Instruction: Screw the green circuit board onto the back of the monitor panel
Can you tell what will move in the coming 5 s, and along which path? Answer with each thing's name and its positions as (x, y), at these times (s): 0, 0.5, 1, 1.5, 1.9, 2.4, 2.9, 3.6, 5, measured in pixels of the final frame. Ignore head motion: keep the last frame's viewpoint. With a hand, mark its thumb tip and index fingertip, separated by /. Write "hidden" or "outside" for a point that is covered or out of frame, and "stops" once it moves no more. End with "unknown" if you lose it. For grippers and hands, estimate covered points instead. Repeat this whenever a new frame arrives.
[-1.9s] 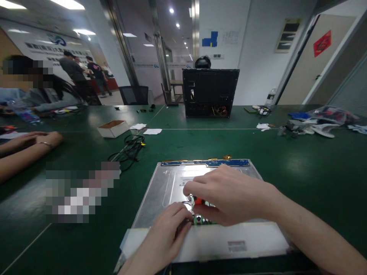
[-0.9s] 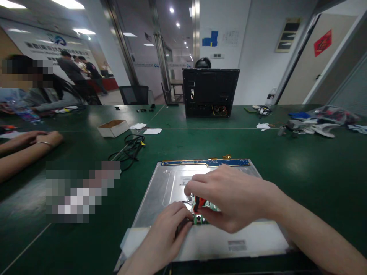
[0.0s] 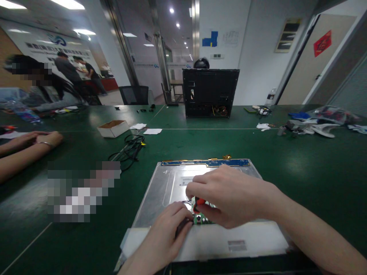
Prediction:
right hand: (201, 207)/(198, 204) (205, 210)/(198, 204) (198, 208)/(195, 199) (207, 203)/(200, 199) (201, 205)/(197, 197) (203, 209)/(199, 200) (196, 212)/(201, 202) (204, 214)/(200, 211) (201, 211)/(197, 208)

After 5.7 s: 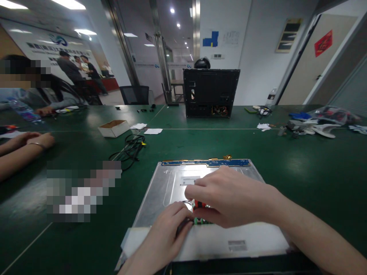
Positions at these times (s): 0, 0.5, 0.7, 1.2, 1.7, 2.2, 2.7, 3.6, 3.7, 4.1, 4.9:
right hand: (196, 212)/(197, 206) (202, 211)/(197, 207) (193, 210)/(197, 204) (202, 211)/(199, 209) (204, 215)/(199, 209) (198, 216)/(199, 207) (195, 214)/(197, 205) (199, 215)/(199, 208) (204, 218)/(199, 209) (195, 212)/(197, 205) (194, 218)/(200, 206)

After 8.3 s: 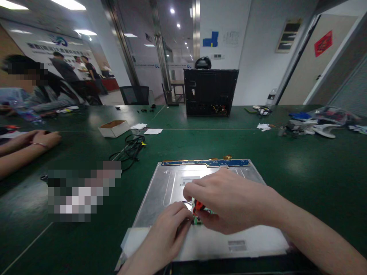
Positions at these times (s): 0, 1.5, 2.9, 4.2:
right hand: (200, 214)/(195, 207) (195, 221)/(194, 210) (197, 216)/(196, 209) (194, 219)/(195, 208)

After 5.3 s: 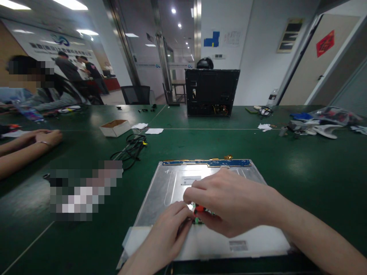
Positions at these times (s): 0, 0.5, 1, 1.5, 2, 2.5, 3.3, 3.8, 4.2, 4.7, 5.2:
right hand: (201, 215)/(196, 209) (195, 212)/(199, 208) (196, 225)/(197, 211) (201, 216)/(197, 211) (197, 214)/(196, 209) (194, 217)/(199, 210) (197, 214)/(197, 211) (194, 215)/(196, 209) (194, 229)/(198, 210) (201, 214)/(198, 210) (197, 213)/(196, 208)

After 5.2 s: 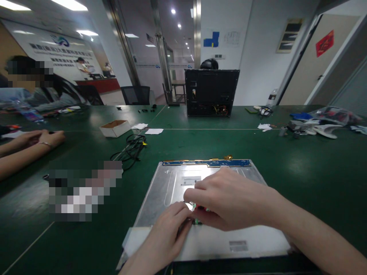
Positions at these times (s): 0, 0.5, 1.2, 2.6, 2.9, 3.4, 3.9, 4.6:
right hand: (197, 213)/(197, 209) (193, 220)/(197, 207) (194, 214)/(198, 207) (197, 214)/(195, 209) (194, 223)/(196, 209) (195, 221)/(197, 209) (199, 215)/(197, 209) (195, 214)/(196, 206)

